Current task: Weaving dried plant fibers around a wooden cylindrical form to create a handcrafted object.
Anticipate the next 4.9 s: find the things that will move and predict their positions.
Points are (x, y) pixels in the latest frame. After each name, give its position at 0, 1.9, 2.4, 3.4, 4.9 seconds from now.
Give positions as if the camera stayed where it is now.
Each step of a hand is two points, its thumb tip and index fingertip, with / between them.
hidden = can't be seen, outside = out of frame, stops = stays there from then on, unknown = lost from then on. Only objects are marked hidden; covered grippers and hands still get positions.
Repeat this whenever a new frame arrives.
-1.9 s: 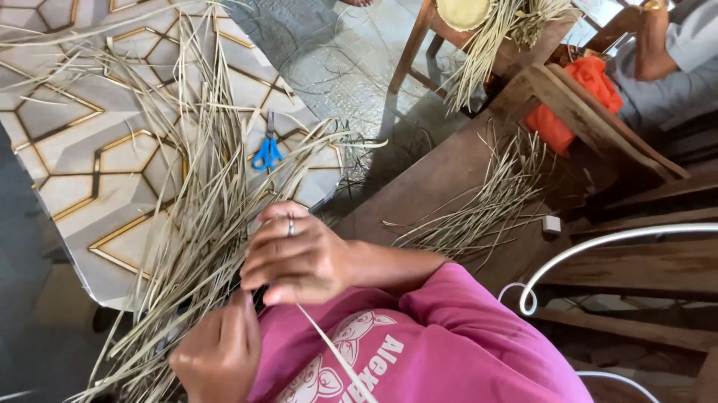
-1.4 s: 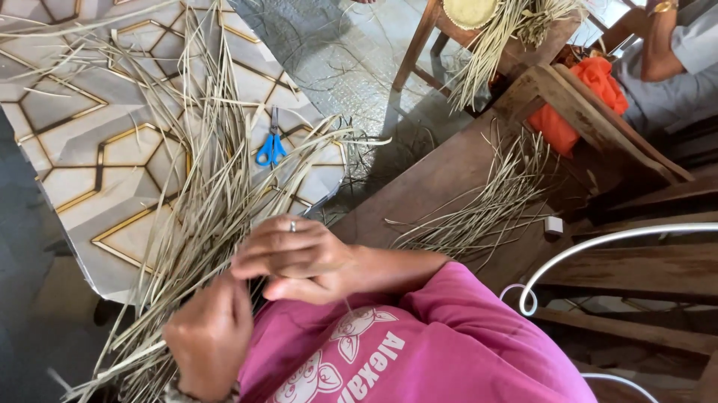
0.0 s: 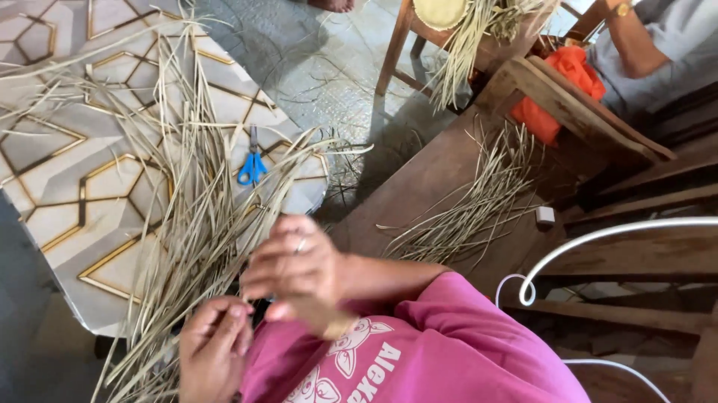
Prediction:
flat wooden stick: (317, 315) (245, 329) (274, 290) (391, 200) (352, 210)
long dried leaf strip: (247, 300) hidden outside (186, 300) (314, 244)
left hand: (239, 315)/(247, 319) (215, 326)/(233, 295) (3, 310)/(39, 304) outside unknown
right hand: (267, 308)/(249, 286) (271, 285)/(245, 275) (285, 298)/(273, 297) (392, 222)/(392, 225) (359, 240)/(359, 232)

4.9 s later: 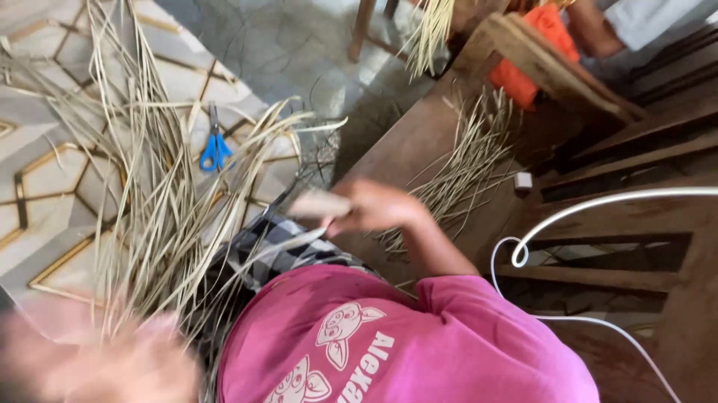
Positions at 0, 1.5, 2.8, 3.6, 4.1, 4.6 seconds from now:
flat wooden stick: (319, 206) (329, 156) (375, 141) (370, 145) (380, 141) (402, 121)
long dried leaf strip: (280, 246) (280, 207) (278, 199) (283, 223) (289, 205) (297, 200)
right hand: (329, 237)/(329, 229) (285, 207)/(282, 192) (309, 184)/(314, 175) (317, 182)/(316, 180) (329, 178)/(329, 180) (350, 155)/(351, 156)

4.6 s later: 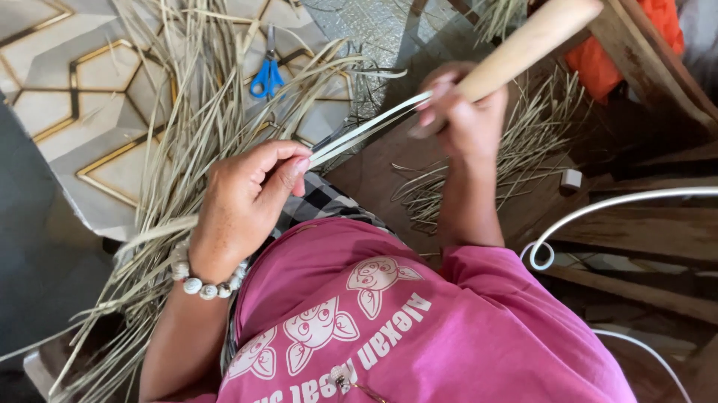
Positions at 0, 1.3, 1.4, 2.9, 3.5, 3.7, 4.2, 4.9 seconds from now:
flat wooden stick: (510, 58) (550, 62) (550, 63) (541, 70) (557, 69) (561, 72) (560, 74) (427, 138)
long dried leaf strip: (368, 127) (393, 119) (391, 121) (366, 116) (367, 127) (373, 140) (349, 172) (301, 176)
left hand: (301, 161)/(309, 156) (294, 175)/(289, 159) (296, 177)/(291, 160) (252, 158)/(244, 154) (242, 172)/(237, 173) (249, 202)/(243, 198) (242, 177)/(238, 181) (168, 217)/(165, 204)
right hand: (434, 89)/(434, 91) (512, 55)/(510, 63) (513, 55)/(510, 65) (488, 76)/(494, 69) (492, 71)/(504, 63) (496, 70)/(507, 67) (505, 98)/(505, 100) (417, 181)/(413, 171)

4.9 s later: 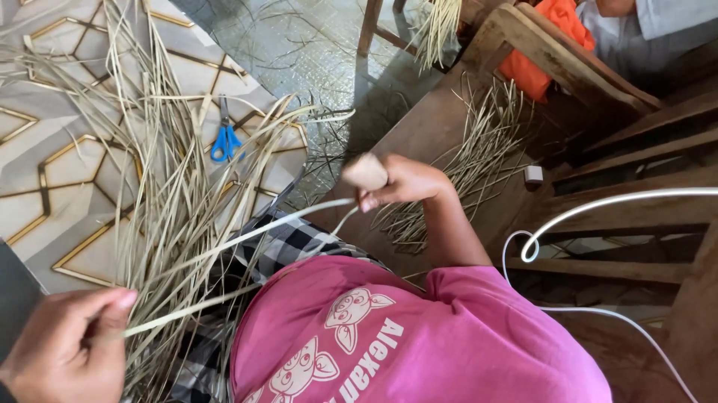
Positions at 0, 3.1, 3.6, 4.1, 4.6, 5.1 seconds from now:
flat wooden stick: (366, 174) (380, 141) (316, 175) (263, 235) (283, 173) (287, 161)
long dried leaf strip: (252, 233) (273, 264) (249, 297) (220, 277) (240, 242) (243, 197)
right hand: (365, 213)/(361, 204) (361, 164)/(358, 156) (299, 209)/(302, 199) (235, 287)/(228, 267) (245, 224)/(251, 213) (249, 207)/(257, 202)

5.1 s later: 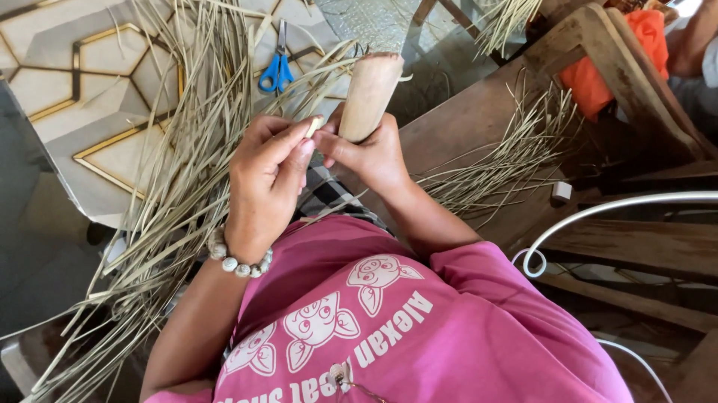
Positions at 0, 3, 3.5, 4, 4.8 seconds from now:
flat wooden stick: (367, 101) (379, 94) (389, 108) (402, 117) (376, 127)
long dried leaf strip: (314, 127) (192, 210) (178, 172) (176, 146) (302, 256)
right hand: (313, 140)/(321, 137) (343, 109)/(346, 106) (373, 111)/(373, 118) (376, 137)/(368, 146) (353, 164)/(344, 172)

